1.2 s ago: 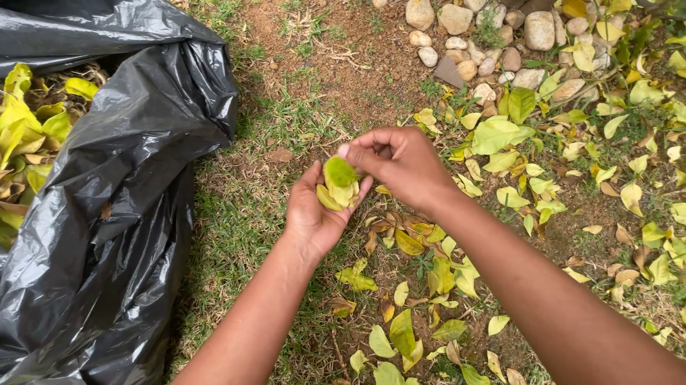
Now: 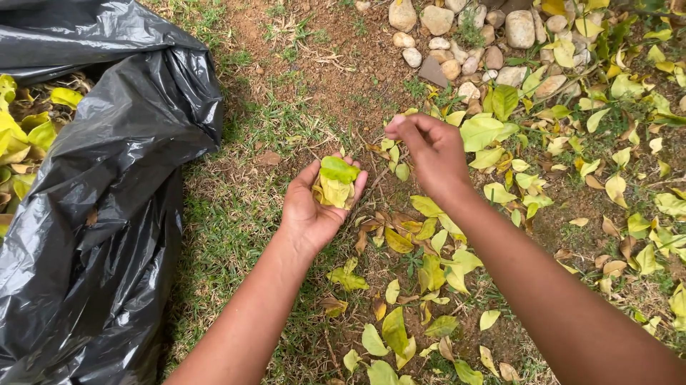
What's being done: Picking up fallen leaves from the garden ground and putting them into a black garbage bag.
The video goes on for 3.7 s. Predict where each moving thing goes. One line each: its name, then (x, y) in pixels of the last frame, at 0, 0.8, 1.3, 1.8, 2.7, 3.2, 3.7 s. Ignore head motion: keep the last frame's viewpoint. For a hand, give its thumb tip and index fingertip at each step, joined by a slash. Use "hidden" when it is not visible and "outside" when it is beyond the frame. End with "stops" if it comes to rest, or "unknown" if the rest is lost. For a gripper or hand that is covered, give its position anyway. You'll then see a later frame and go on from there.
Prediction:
bunch of green and yellow leaves: (337, 182) (338, 186) (344, 182) (350, 186) (345, 178) (336, 168) outside
small bunch of yellow leaves: (410, 117) (410, 117) (410, 117) (414, 118) (461, 102) (411, 147) outside
left hand: (317, 159)/(339, 153) (321, 164)/(344, 157) (324, 161)/(348, 152) (331, 164)/(355, 155) (327, 155)/(351, 146) (304, 141)/(338, 125) outside
right hand: (394, 124)/(381, 126) (395, 149)/(395, 140) (378, 138)/(377, 139) (429, 126)/(436, 99) (450, 106)/(458, 94) (402, 162)/(410, 151) (102, 37)/(159, 25)

